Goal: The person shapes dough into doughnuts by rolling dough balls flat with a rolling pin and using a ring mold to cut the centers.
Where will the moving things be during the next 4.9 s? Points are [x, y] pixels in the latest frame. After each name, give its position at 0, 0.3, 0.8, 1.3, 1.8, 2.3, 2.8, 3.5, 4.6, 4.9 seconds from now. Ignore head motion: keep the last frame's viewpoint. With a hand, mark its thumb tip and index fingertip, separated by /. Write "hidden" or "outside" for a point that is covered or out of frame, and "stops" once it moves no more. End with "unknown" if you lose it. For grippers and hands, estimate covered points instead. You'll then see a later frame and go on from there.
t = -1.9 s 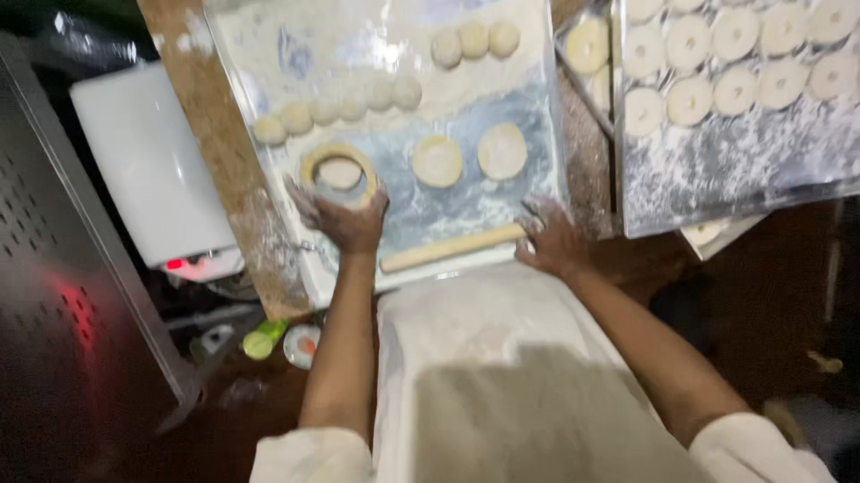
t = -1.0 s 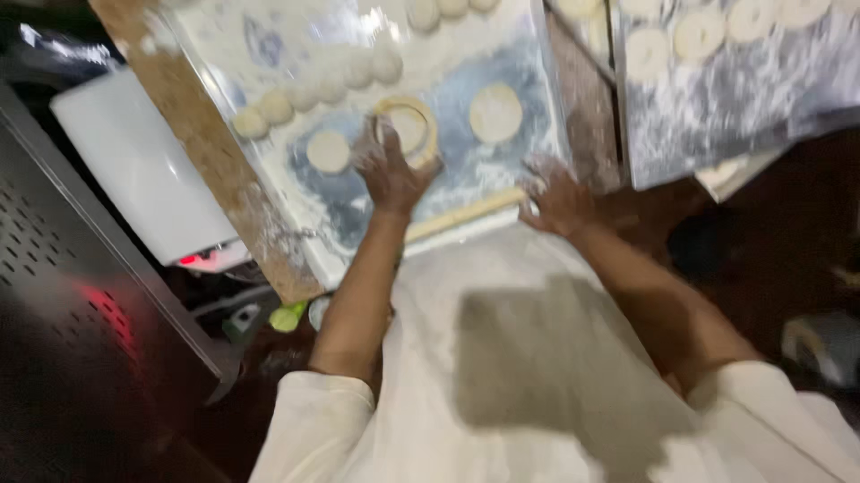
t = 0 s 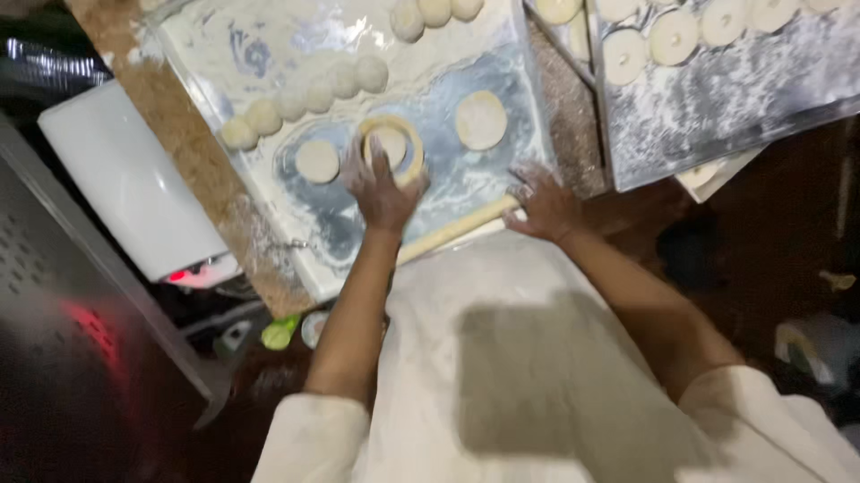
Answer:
wooden ring mold: [388, 150] [407, 132] [412, 153] [415, 167] [420, 158] [413, 123] [486, 124] [487, 141] [464, 106] [472, 109]
dough disc: [388, 146] [402, 129] [409, 156] [428, 170] [431, 158] [432, 115] [442, 136] stops
dough disc: [480, 119] [480, 119] [480, 119] [480, 119] [480, 119] [480, 119] [550, 117] [557, 105] [526, 94] [537, 92]
left hand: [436, 175]/[389, 141] [434, 172]/[392, 135] [438, 165]/[402, 133] [439, 184]/[405, 155] [441, 172]/[405, 138] [445, 175]/[408, 147] [512, 163]/[481, 102] [504, 178]/[486, 119] [495, 165]/[467, 109] [503, 154]/[468, 102]
right hand: [504, 228]/[514, 198] [506, 213]/[516, 182] [506, 193]/[524, 166] [502, 220]/[509, 191] [507, 213]/[516, 187] [504, 221]/[512, 199] [505, 219]/[518, 200] [508, 239]/[513, 216] [502, 232]/[509, 209] [505, 223]/[515, 202]

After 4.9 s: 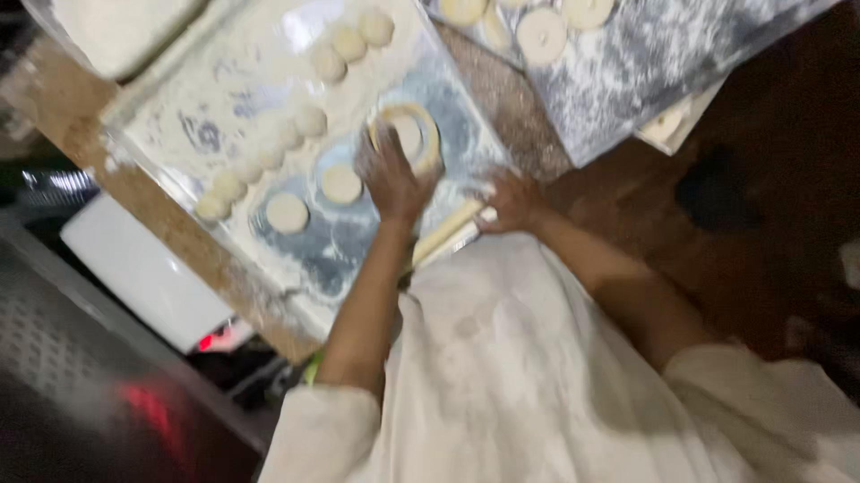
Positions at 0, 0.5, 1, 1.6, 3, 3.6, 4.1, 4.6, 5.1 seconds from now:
wooden ring mold: [404, 138] [415, 136] [431, 123] [452, 134] [436, 171] [436, 111] [435, 149] [442, 117] [348, 192]
dough disc: [341, 184] [341, 184] [341, 184] [341, 184] [341, 184] [341, 184] [341, 184] [341, 184] [339, 202]
dough disc: [402, 136] [414, 131] [427, 118] [457, 138] [431, 172] [444, 112] [443, 150] [448, 118] [423, 125]
left hand: [447, 171]/[398, 134] [456, 167]/[409, 128] [467, 171]/[422, 125] [467, 174]/[430, 130] [457, 188]/[421, 143] [463, 177]/[432, 127] [459, 196]/[427, 151] [471, 179]/[432, 133] [398, 212]/[332, 200]
right hand: [472, 232]/[477, 211] [476, 229]/[483, 205] [477, 230]/[485, 201] [474, 235]/[484, 208] [475, 244]/[481, 210] [479, 237]/[487, 206] [479, 249]/[487, 222] [483, 234]/[489, 205] [475, 237]/[486, 213]

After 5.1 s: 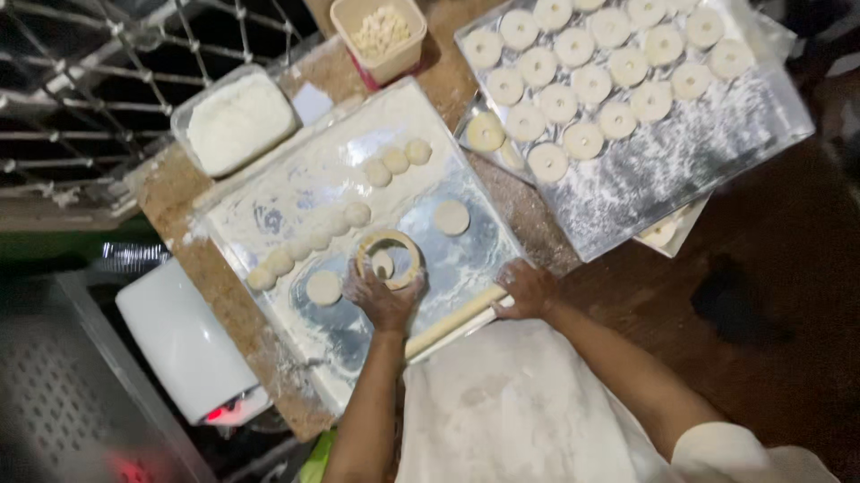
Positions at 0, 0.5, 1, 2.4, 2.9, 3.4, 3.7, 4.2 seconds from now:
wooden ring mold: [388, 259] [397, 242] [397, 266] [340, 359] [350, 372] stops
dough disc: [383, 263] [398, 239] [405, 266] [415, 252] stops
small metal hole cutter: [314, 361] [314, 361] [314, 361] hidden hidden [345, 352] [349, 317] [362, 302]
left hand: [426, 284]/[372, 267] [435, 281]/[391, 257] [430, 290]/[376, 271] [323, 389]/[309, 367] [304, 373]/[305, 366] [355, 354]/[364, 349] [343, 315]/[358, 309] [355, 299]/[368, 295]
right hand: [493, 314]/[503, 293] [495, 315]/[507, 293] [489, 317]/[500, 297] [485, 297]/[485, 293] [490, 297]/[487, 290] [489, 296]/[488, 286] stops

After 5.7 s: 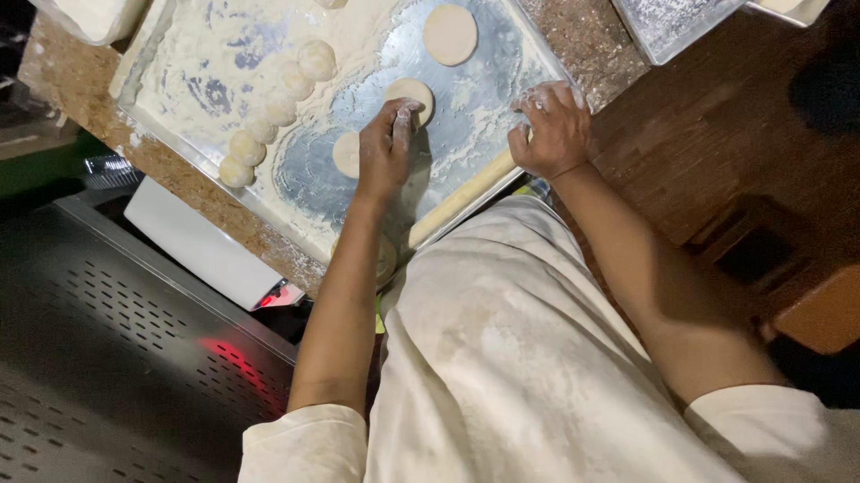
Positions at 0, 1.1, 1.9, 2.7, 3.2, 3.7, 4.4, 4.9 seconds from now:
dough disc: [410, 101] [410, 101] [410, 101] [399, 130] [424, 152] [261, 279] outside [665, 7]
dough disc: [450, 35] [450, 35] [450, 35] [459, 70] outside outside outside outside
small metal hole cutter: [414, 113] [453, 45] [437, 129] hidden hidden [464, 156] stops
left hand: [403, 120]/[421, 116] [451, 44]/[470, 41] [435, 145]/[438, 135] [408, 143]/[387, 142] [421, 171]/[414, 154] [260, 322]/[255, 298] [715, 0]/outside [457, 117]/[441, 98]
right hand: [524, 137]/[519, 118] [522, 136]/[518, 114] [493, 117]/[499, 80] [471, 83]/[458, 61] outside [646, 12]/outside outside [672, 47]/[663, 0]

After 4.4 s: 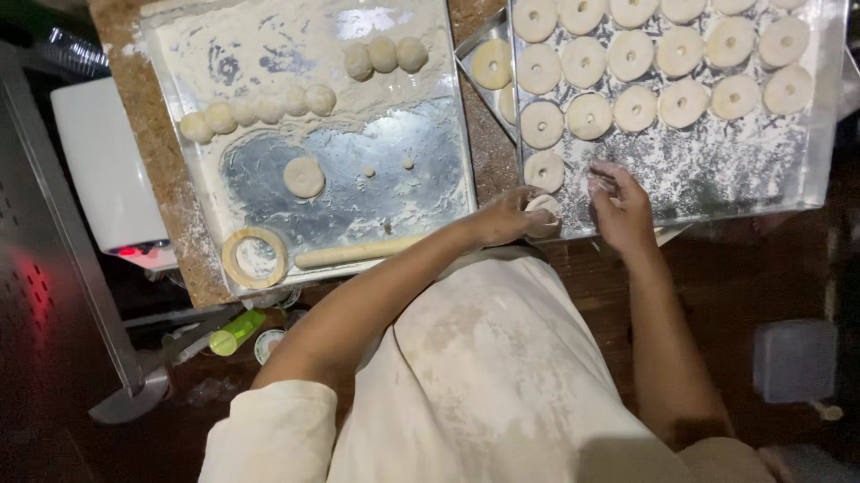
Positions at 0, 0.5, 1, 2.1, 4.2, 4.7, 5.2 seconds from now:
dough disc: [543, 211] [540, 213] [533, 227] hidden [555, 230] stops
blue plastic lid: hidden hidden hidden outside [613, 365] [530, 299] [490, 311]
left hand: [552, 220]/[548, 203] [384, 192]/[383, 175] outside outside [279, 274]/[282, 262] [342, 299]/[334, 267] [321, 264]/[320, 242]
right hand: [593, 198]/[595, 175] [534, 237]/[540, 208] [529, 238]/[528, 212] outside [554, 381]/[558, 385] [463, 293]/[462, 294] unknown

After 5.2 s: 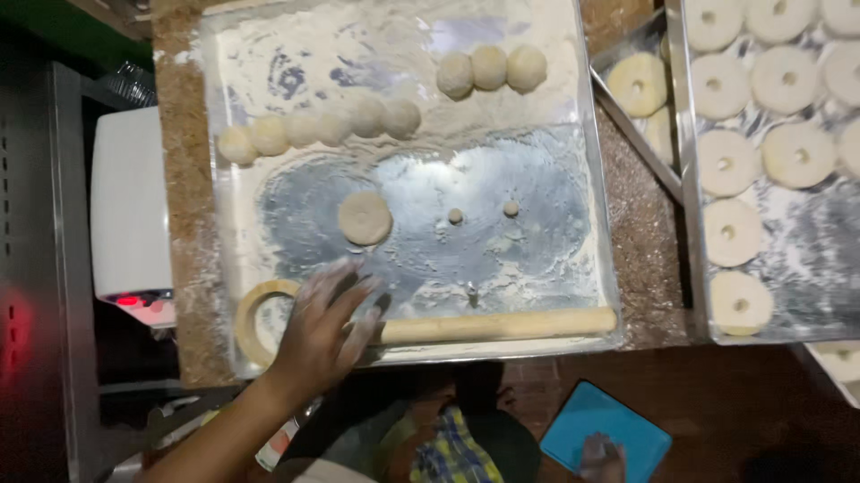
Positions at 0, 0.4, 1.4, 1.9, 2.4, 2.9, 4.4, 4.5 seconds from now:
dough disc: [364, 219] [373, 220] [375, 229] [372, 213] [405, 205] [359, 238] [826, 212] [812, 213]
blue plastic lid: [589, 421] [513, 466] [513, 466] [513, 466] [513, 466] [513, 466] [513, 466] hidden
small dough cutout: [456, 216] [456, 216] [425, 224] hidden hidden hidden hidden hidden
left hand: [373, 319]/[377, 284] [339, 226]/[339, 197] [367, 227]/[366, 193] [316, 190]/[356, 178] [344, 169]/[394, 153] [301, 218]/[347, 208] [529, 174]/[524, 176] [506, 182]/[508, 186]

